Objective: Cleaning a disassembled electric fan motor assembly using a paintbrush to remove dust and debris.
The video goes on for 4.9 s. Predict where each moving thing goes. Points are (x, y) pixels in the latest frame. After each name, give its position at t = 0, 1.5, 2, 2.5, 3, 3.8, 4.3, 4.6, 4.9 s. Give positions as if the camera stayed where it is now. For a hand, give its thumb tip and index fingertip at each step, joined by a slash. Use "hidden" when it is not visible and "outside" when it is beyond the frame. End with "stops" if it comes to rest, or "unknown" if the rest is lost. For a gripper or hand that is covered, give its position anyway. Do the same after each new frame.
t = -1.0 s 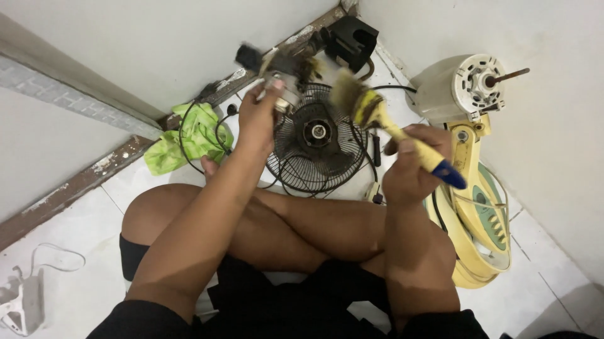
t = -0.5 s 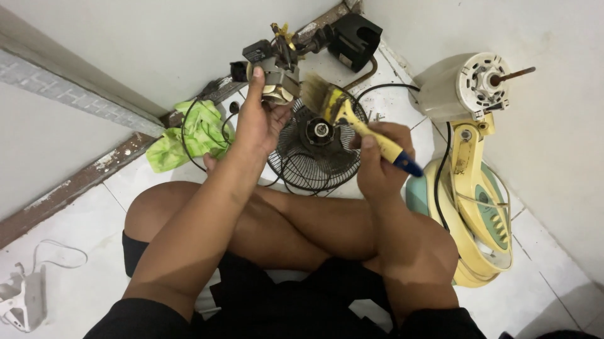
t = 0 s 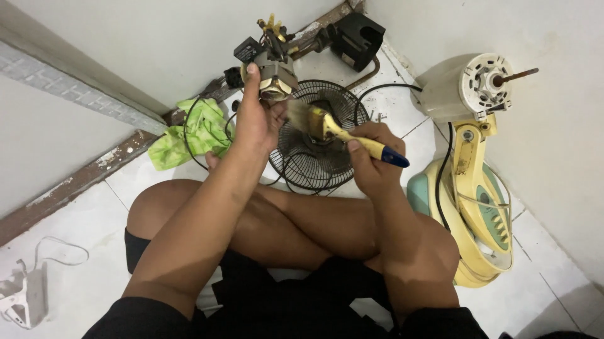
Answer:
metal fan motor assembly: (275, 73) (280, 78) (280, 77) (285, 81) (291, 81) (295, 83) stops
yellow paintbrush with blue tip: (344, 136) (328, 124) (350, 125) (372, 118) (372, 119) (392, 117) (354, 130) (371, 111) (387, 115)
left hand: (248, 64)/(268, 79) (251, 70)/(284, 90) (248, 69)/(286, 89) (248, 71)/(288, 88) (260, 78)/(293, 86) (275, 82)/(286, 72) (294, 95)/(285, 91) (297, 97)/(283, 94) (300, 97)/(280, 91)
right hand: (354, 141)/(352, 136) (335, 143)/(335, 132) (355, 139)/(352, 126) (379, 132)/(379, 121) (381, 123)/(380, 122) (418, 121)/(414, 113) (356, 134)/(351, 127) (375, 131)/(374, 121) (397, 125)/(392, 118)

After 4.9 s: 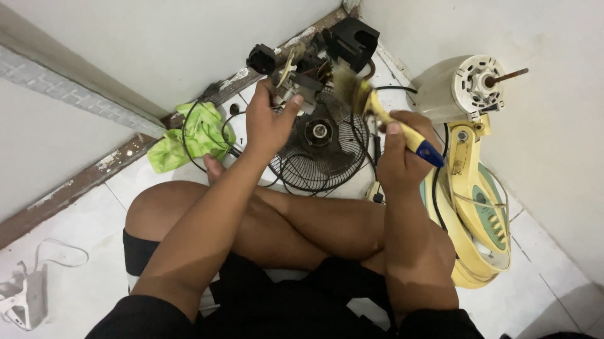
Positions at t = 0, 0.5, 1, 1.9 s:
metal fan motor assembly: (296, 83) (291, 84) (297, 87) (280, 87)
left hand: (299, 98)/(280, 93) (276, 87)/(278, 101) (281, 87)/(288, 98) (248, 77)/(285, 95)
right hand: (395, 125)/(390, 118) (385, 124)/(381, 118) (410, 125)/(404, 114) (390, 125)/(395, 119)

